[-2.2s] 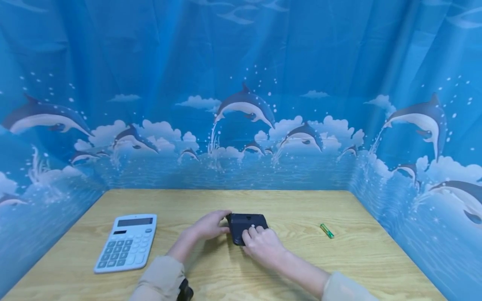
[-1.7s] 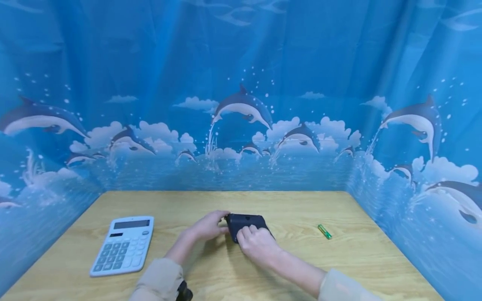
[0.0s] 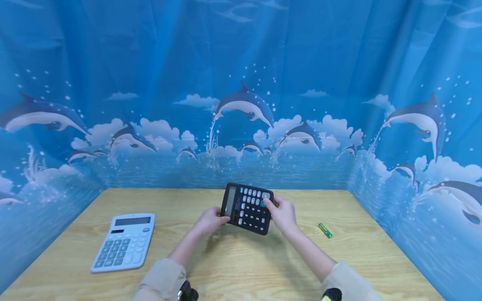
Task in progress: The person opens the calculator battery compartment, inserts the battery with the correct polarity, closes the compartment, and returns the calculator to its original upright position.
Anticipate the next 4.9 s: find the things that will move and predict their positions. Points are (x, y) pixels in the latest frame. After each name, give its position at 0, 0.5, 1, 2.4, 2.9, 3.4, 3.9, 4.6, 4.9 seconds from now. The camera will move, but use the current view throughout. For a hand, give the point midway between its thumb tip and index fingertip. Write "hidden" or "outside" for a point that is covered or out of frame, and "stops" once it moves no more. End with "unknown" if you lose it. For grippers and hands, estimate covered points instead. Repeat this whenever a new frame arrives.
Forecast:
black calculator: (247, 208) (244, 212) (247, 216) (254, 203) (263, 204) (274, 204) (277, 206) stops
left hand: (227, 217) (222, 220) (223, 217) (238, 212) (247, 211) (258, 211) (262, 214) stops
right hand: (264, 200) (263, 204) (263, 210) (270, 208) (278, 211) (288, 213) (292, 215) stops

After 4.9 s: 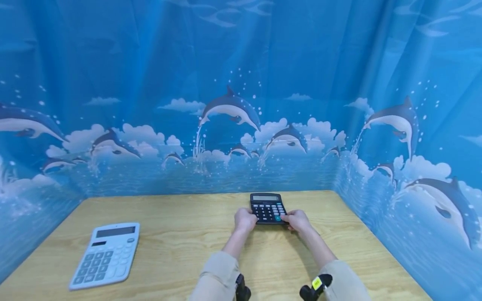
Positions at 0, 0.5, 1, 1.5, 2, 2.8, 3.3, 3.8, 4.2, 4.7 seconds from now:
left hand: (253, 216) (255, 222) (257, 219) (258, 219) (248, 215) (217, 210) (196, 208) (168, 206) (147, 208) (124, 212)
right hand: (283, 217) (284, 221) (284, 221) (285, 213) (271, 205) (251, 206) (234, 209) (218, 208) (201, 210) (185, 214)

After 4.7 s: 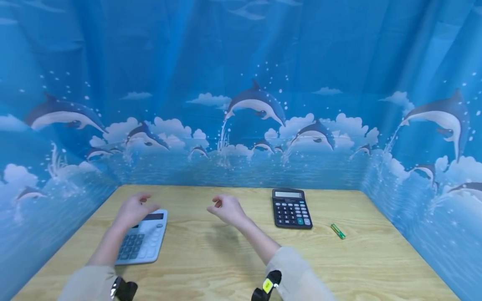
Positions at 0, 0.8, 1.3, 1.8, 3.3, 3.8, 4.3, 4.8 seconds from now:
white calculator: (142, 236) (142, 236) (140, 236) (140, 236) (158, 222) (174, 215) (184, 211) (196, 211)
left hand: (154, 200) (123, 224) (127, 228) (127, 230) (139, 224) (156, 216) (164, 211) (178, 210)
right hand: (209, 206) (183, 219) (169, 231) (160, 238) (174, 227) (191, 215) (201, 212) (212, 215)

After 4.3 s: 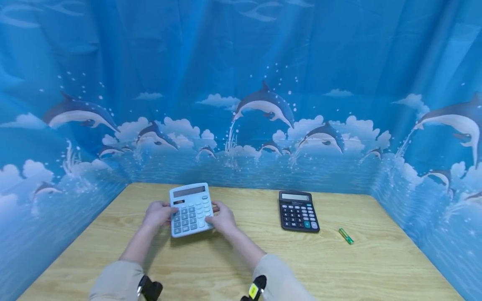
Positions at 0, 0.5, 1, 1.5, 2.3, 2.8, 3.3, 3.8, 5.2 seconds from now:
white calculator: (191, 210) (203, 210) (214, 210) (227, 211) (243, 212) (250, 212) (253, 210) (257, 203) (251, 203)
left hand: (172, 210) (185, 209) (196, 208) (209, 210) (225, 213) (233, 213) (237, 212) (245, 203) (245, 198)
right hand: (208, 211) (218, 215) (228, 215) (242, 217) (258, 217) (263, 222) (266, 218) (269, 212) (255, 216)

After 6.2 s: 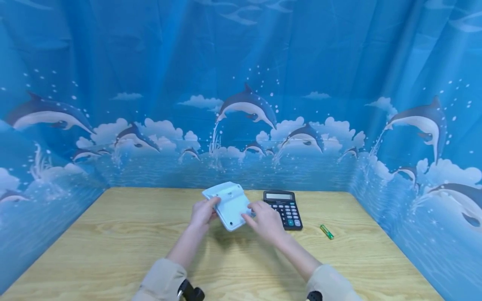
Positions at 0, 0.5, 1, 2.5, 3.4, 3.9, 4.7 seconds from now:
white calculator: (230, 205) (240, 219) (241, 223) (237, 233) (240, 239) (240, 240) (240, 243)
left hand: (219, 201) (228, 210) (229, 214) (220, 223) (222, 229) stops
right hand: (244, 212) (252, 203) (252, 208) (249, 220) (250, 227) stops

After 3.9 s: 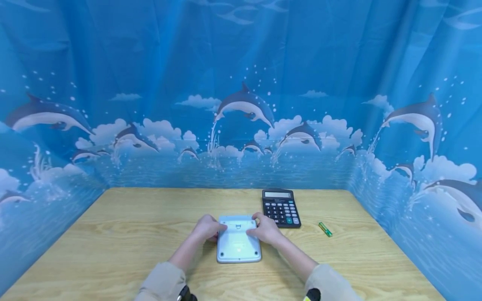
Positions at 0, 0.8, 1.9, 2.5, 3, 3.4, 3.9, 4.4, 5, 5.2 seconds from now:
right hand: (249, 226) (248, 228) (237, 226) stops

